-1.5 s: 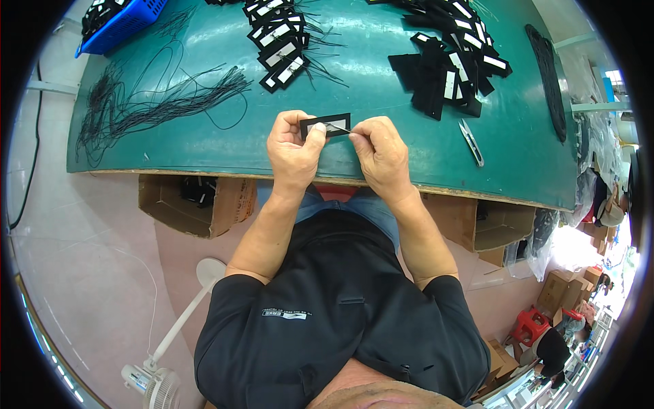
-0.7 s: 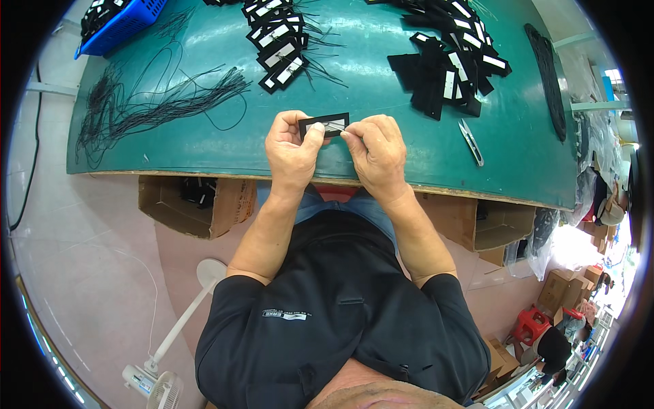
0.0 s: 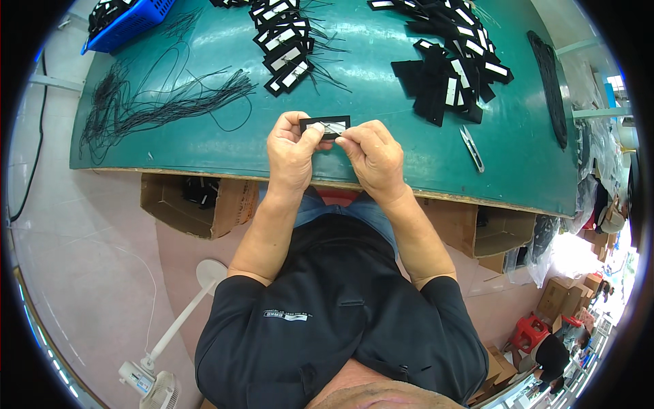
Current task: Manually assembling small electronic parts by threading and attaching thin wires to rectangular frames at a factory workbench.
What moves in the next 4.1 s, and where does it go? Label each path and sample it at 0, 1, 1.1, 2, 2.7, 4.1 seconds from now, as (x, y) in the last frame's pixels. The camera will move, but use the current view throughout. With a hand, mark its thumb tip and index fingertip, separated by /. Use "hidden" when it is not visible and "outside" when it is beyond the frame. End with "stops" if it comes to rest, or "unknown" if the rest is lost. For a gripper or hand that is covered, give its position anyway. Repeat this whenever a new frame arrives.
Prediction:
black rectangular patch with pale label: (325, 128) (326, 135) (328, 134) (332, 130) (328, 129) (339, 132)
long steel needle: (334, 131) hidden hidden hidden hidden (293, 151)
left hand: (318, 124)/(310, 117) (337, 132)/(330, 125) (338, 132)/(331, 125) (329, 133)/(319, 124) (324, 131)/(311, 121) (332, 140)/(321, 130)
right hand: (341, 139)/(347, 135) (340, 124)/(338, 119) (340, 114)/(339, 110) (366, 119)/(359, 113) (353, 134)/(358, 140) (315, 161)/(317, 157)

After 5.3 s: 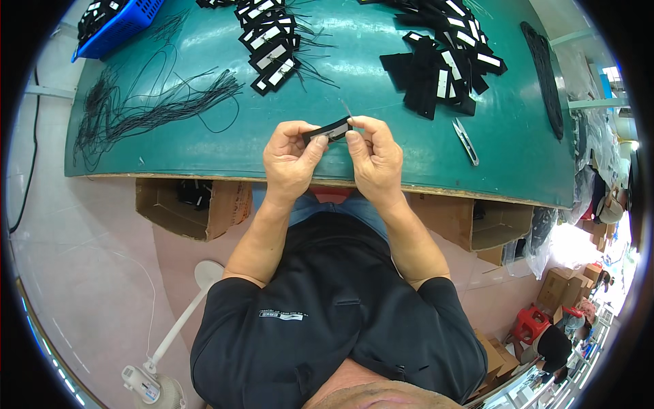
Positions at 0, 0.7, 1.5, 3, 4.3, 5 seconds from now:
long steel needle: (347, 110) (382, 163) hidden (348, 143) (352, 136) hidden
thin black cord: (336, 136) (340, 145) (331, 140) (344, 149) (345, 146) (335, 139)
left hand: (324, 140)/(313, 128) (322, 144)/(321, 137) (323, 150)/(326, 144) (322, 151)/(328, 145) (319, 142)/(316, 133) (313, 143)/(310, 130)
right hand: (353, 130)/(353, 123) (356, 132)/(360, 131) (345, 128)/(351, 123) (370, 147)/(369, 145) (367, 138)/(371, 137) (356, 128)/(356, 125)

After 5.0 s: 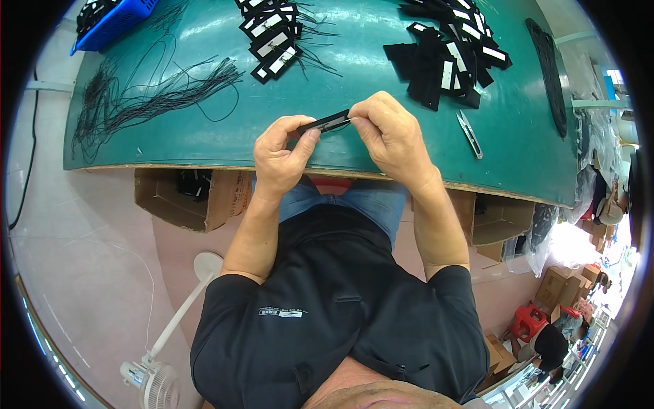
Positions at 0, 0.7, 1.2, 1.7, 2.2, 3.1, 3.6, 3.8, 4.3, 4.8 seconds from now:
black rectangular patch with pale label: (324, 123) (323, 129) (300, 118) (296, 102) (303, 107) (315, 116) (325, 133) (320, 132) (295, 82) (304, 73)
long steel needle: hidden hidden hidden (315, 122) (364, 122) hidden hidden hidden hidden hidden
thin black cord: (336, 128) (337, 132) (310, 126) (306, 115) (316, 108) (324, 111) (330, 113) (323, 109) (314, 114) (321, 109)
left hand: (314, 132)/(311, 119) (324, 135)/(321, 124) (301, 124)/(294, 113) (284, 116)/(275, 104) unknown
right hand: (358, 117)/(359, 114) (350, 116)/(349, 107) (329, 124)/(318, 96) (329, 132)/(330, 131) (383, 130)/(384, 132) (332, 129)/(334, 122) (341, 106)/(343, 103) (336, 105)/(337, 101) (318, 116)/(316, 113) (330, 111)/(327, 109)

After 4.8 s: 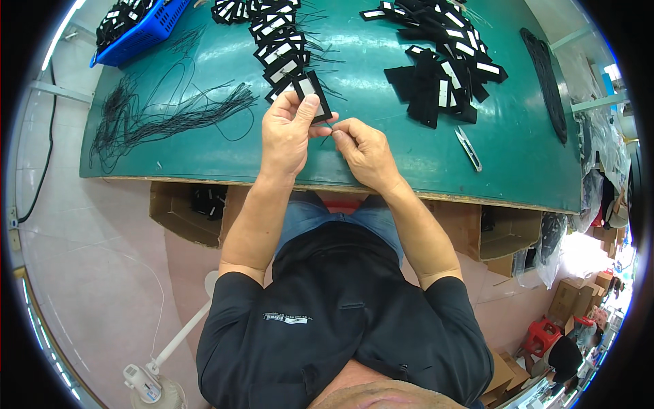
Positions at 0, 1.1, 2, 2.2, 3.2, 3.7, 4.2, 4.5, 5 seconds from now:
black rectangular patch with pale label: (312, 97) (347, 73) (364, 74) (366, 78) (366, 80) (367, 80) (368, 79) (361, 80) (371, 123)
silver thread snips: (468, 149) (468, 149) (415, 130) (395, 129) (383, 123) (383, 121) (386, 120) (400, 129) (461, 146)
thin black cord: (328, 130) (349, 105) (365, 110) (366, 114) (366, 116) (368, 119) (369, 122) (360, 114) (348, 101)
left hand: (312, 95)/(317, 97) (352, 72)/(352, 76) (370, 74)/(369, 78) (372, 77)/(371, 82) (373, 80)/(370, 84) unknown
right hand: (336, 133)/(334, 131) (397, 130)/(400, 121) (415, 136)/(412, 128) (397, 131)/(398, 127) (385, 127)/(390, 125) (384, 125)/(388, 122) (384, 123)/(390, 123) (397, 133)/(403, 130) (449, 143)/(457, 126)

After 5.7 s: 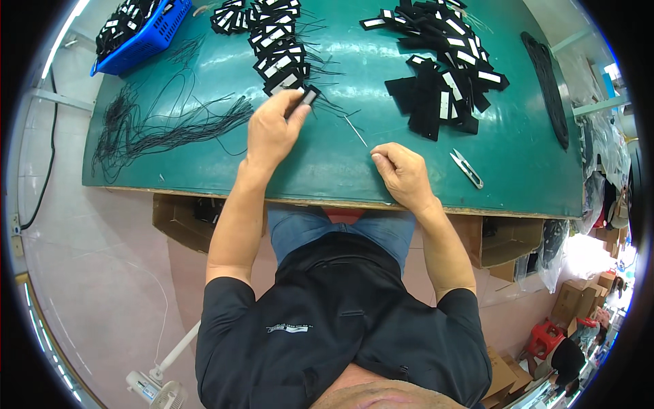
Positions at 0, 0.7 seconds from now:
black rectangular patch with pale label: (304, 100) (309, 118)
thin black cord: (335, 108) (347, 119)
left hand: (307, 111)/(300, 98) (339, 109)/(338, 101)
right hand: (377, 157)/(377, 153) (419, 108)/(421, 109)

